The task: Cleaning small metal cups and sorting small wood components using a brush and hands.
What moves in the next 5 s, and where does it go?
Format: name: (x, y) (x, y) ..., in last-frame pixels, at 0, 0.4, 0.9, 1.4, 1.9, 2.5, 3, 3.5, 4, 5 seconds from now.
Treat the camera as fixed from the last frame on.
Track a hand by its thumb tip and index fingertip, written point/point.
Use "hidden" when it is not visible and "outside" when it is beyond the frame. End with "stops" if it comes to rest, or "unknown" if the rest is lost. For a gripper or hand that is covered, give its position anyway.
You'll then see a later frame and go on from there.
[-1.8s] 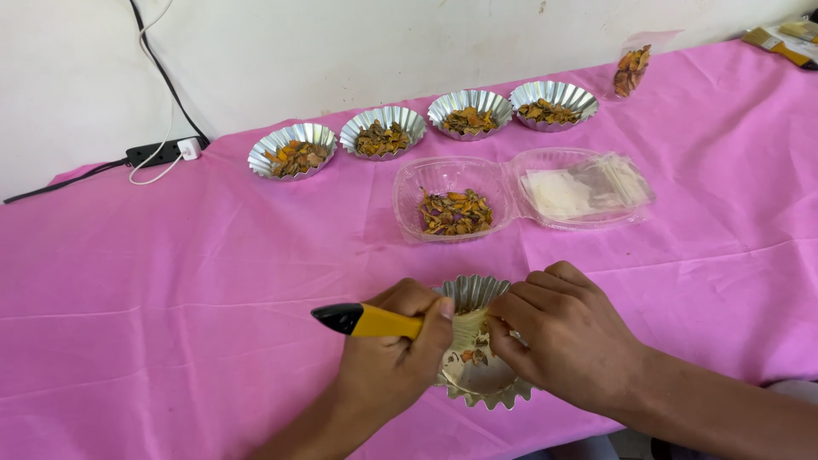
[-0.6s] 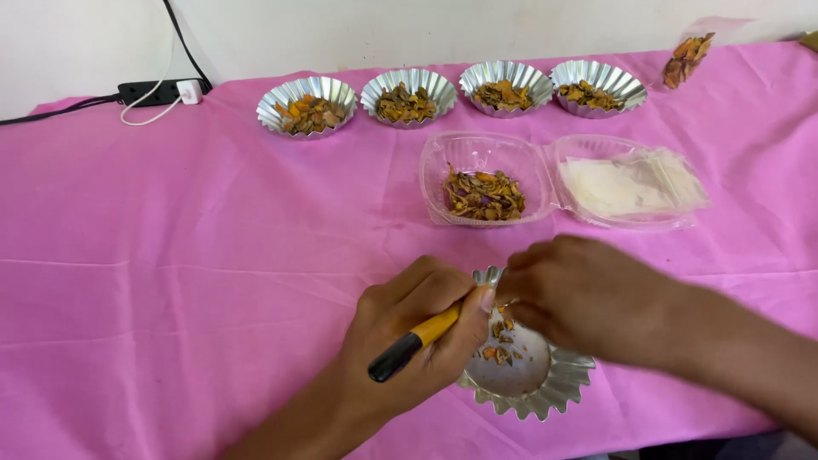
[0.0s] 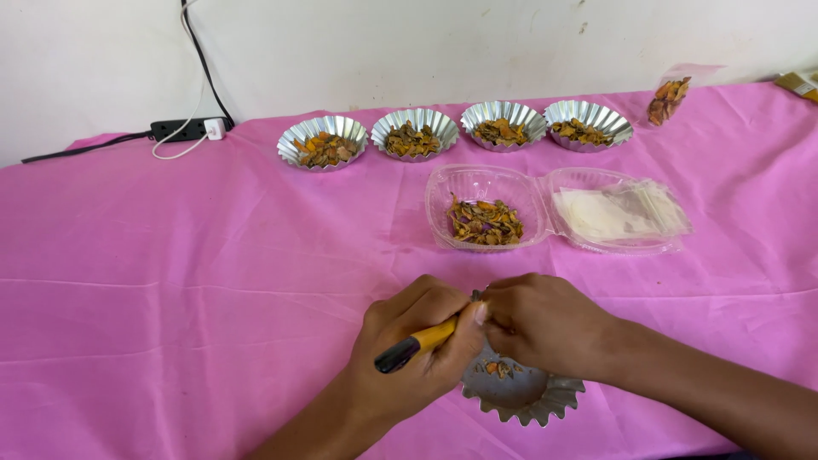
yellow paintbrush with black tip: (436, 335) (434, 362) (430, 353) (429, 338) (438, 337) (406, 338) (428, 335) (440, 346) stops
small wood chip: hidden (521, 329) (518, 326) (522, 325) (527, 335) (527, 335) (507, 204) hidden hidden hidden
left hand: (474, 305)/(462, 316) (502, 332)/(495, 318) (499, 331)/(488, 335) (494, 325)/(481, 340) (494, 327)/(479, 341) (488, 319)/(487, 325) (482, 313)/(467, 318) (483, 315)/(473, 318) (484, 322)/(472, 328) (500, 321)/(486, 326)
right hand: (498, 328)/(505, 331) (525, 321)/(518, 326) (521, 327)/(516, 328) (527, 327)/(521, 331) (525, 336)/(520, 338) (526, 338)/(519, 338) (506, 207)/(511, 221) (524, 334)/(523, 345) (487, 336)/(502, 339) (518, 317)/(509, 307)

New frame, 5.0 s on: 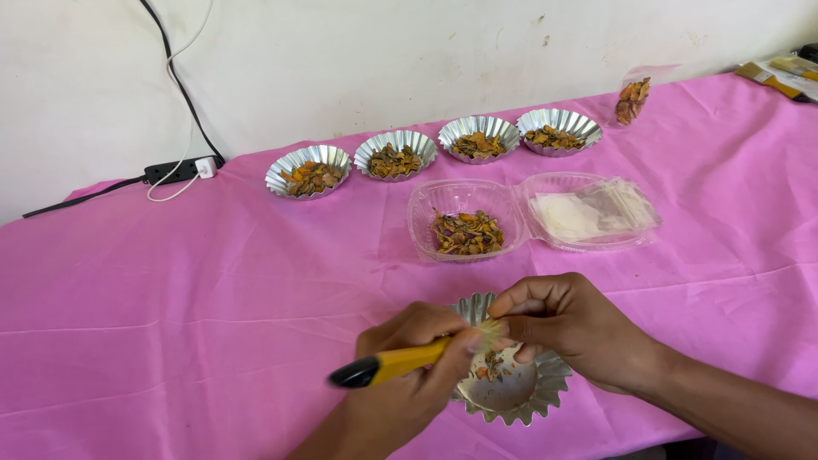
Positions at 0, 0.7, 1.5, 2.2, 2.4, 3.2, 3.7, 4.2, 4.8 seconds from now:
yellow paintbrush with black tip: (417, 356) (398, 343) (405, 351) (426, 351) (421, 364) (394, 355) (399, 315) (411, 319) (406, 336)
small wood chip: (496, 325) (494, 328) (488, 284) hidden hidden hidden hidden hidden hidden
small orange wood chip: hidden hidden (473, 322) hidden hidden (497, 336) (492, 337) (487, 341) hidden
left hand: (469, 333)/(458, 339) (462, 322)/(439, 359) (452, 313)/(436, 319) (463, 327)/(451, 335) (475, 334)/(459, 338) (459, 328)/(451, 339) (443, 300)/(437, 330) (453, 309)/(444, 339) (444, 312)/(427, 334)
right hand: (497, 326)/(489, 317) (496, 329)/(497, 321) (487, 276)/(500, 286) (497, 332)/(512, 337) (490, 322)/(501, 344) (503, 332)/(506, 356) (512, 344)/(497, 339) (511, 340)/(493, 335) (500, 291)/(521, 305)

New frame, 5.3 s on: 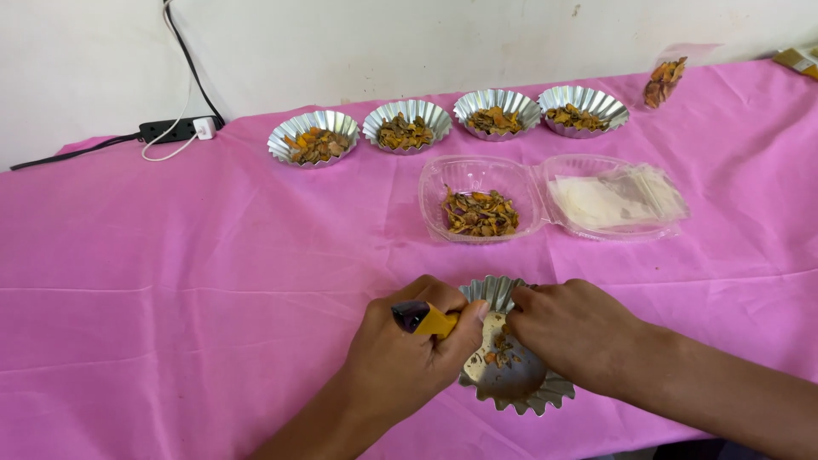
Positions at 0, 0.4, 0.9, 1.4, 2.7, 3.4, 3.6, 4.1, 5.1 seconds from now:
yellow paintbrush with black tip: (440, 323) (440, 324) (433, 359) (457, 351) (411, 316) (391, 306) (409, 325) (419, 330) (417, 337)
left hand: (477, 304)/(451, 323) (477, 305)/(449, 323) (491, 321)/(473, 331) (495, 325)/(475, 335) (474, 302)/(463, 317) (461, 287)/(446, 319) (464, 291)/(442, 337) (475, 298)/(464, 302) (485, 313)/(476, 311)
right hand: (549, 331)/(538, 341) (528, 313)/(548, 325) (534, 327)/(554, 356) (540, 344)/(545, 351) (543, 355)/(526, 341) (515, 273)/(522, 291) (502, 216)/(517, 223) (522, 357)/(533, 356) (520, 316)/(508, 331)

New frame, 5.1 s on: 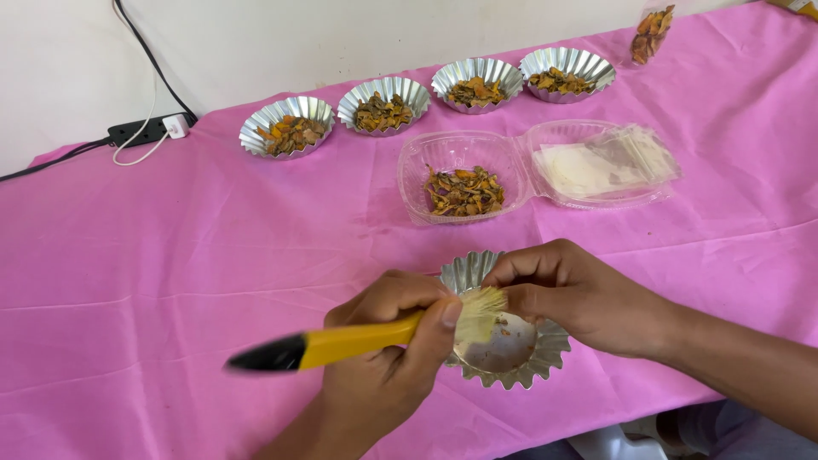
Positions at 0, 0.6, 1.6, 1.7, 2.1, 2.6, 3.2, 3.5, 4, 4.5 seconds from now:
yellow paintbrush with black tip: (377, 336) (378, 318) (364, 332) (373, 336) (403, 319) (392, 330) (397, 334) (407, 330) (382, 342) (360, 331)
small wood chip: (497, 293) (492, 288) (487, 291) (496, 286) (492, 238) hidden hidden hidden hidden hidden
left hand: (447, 305)/(441, 302) (441, 299)/(431, 323) (444, 303)/(429, 322) (445, 301)/(433, 312) (462, 297)/(448, 308) (457, 293)/(445, 290) (457, 297)/(436, 308) (465, 304)/(449, 314) (460, 306)/(452, 299) (445, 298)/(446, 295)
right hand: (496, 299)/(484, 315) (503, 289)/(487, 295) (495, 288)/(496, 305) (495, 288)/(493, 304) (492, 243)/(495, 253) (506, 283)/(517, 303) (492, 314)/(509, 325) (493, 310)/(487, 316) (499, 297)/(497, 302) (506, 295)/(491, 304)

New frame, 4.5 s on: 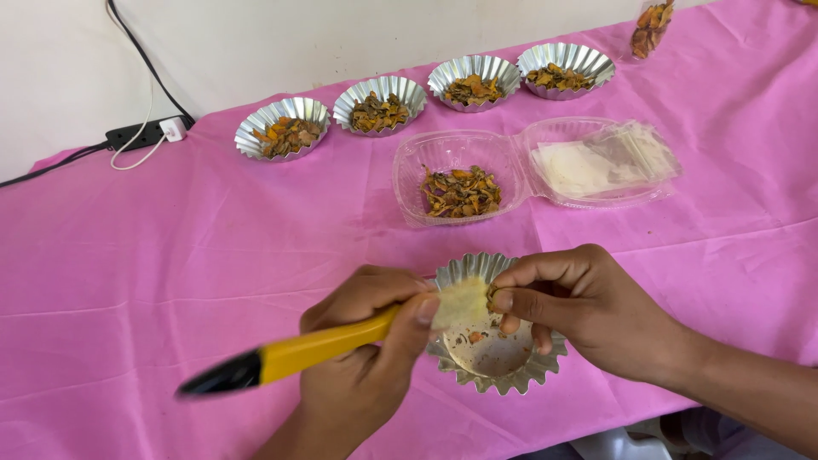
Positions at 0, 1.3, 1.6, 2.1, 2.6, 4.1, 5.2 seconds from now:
yellow paintbrush with black tip: (345, 339) (386, 363) (393, 356) (374, 372) (391, 364) (392, 371) (422, 385)
small wood chip: hidden hidden hidden (486, 291) (493, 294) (461, 207) hidden
left hand: (431, 303)/(433, 300) (449, 313)/(428, 310) (448, 313)/(431, 312) (444, 315)/(431, 320) (455, 320)/(436, 323) (436, 307)/(421, 313) (474, 330)/(455, 321)
right hand: (497, 298)/(482, 306) (509, 290)/(521, 307) (531, 308)/(532, 324) (492, 291)/(476, 306) (500, 294)/(488, 308) (473, 205)/(475, 218) (505, 288)/(501, 296)

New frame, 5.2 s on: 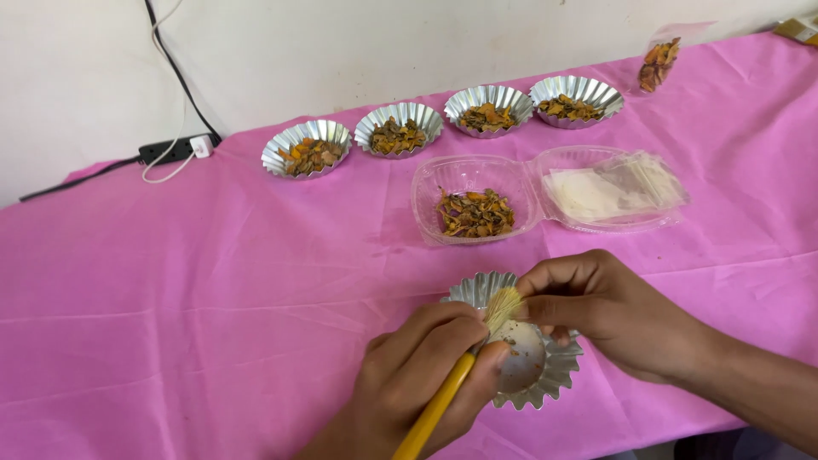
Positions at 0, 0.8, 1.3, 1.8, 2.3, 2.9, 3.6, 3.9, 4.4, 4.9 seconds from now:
yellow paintbrush with black tip: (444, 396) (395, 374) (409, 369) (414, 370) (415, 385) (413, 376) (398, 373) (414, 373) (403, 379) (406, 369)
small wood chip: (516, 304) (508, 311) (480, 202) hidden hidden hidden hidden hidden hidden hidden
small wood chip: hidden hidden hidden hidden hidden hidden hidden hidden (508, 324) (520, 313)
left hand: (493, 345)/(476, 336) (474, 325)/(468, 313) (460, 316)/(455, 313) (458, 315)/(448, 315) (473, 334)/(461, 331) (474, 333)/(470, 332) (451, 317)/(443, 322) (454, 317)/(449, 323) (456, 325)/(447, 336) (478, 331)/(477, 332)
right hand: (519, 308)/(514, 316) (514, 314)/(510, 317) (489, 203)/(491, 213) (525, 346)/(537, 358) (510, 310)/(504, 329) (513, 311)/(507, 319) (491, 229)/(498, 241) (548, 317)/(544, 328) (511, 323)/(520, 350) (524, 313)/(524, 332)

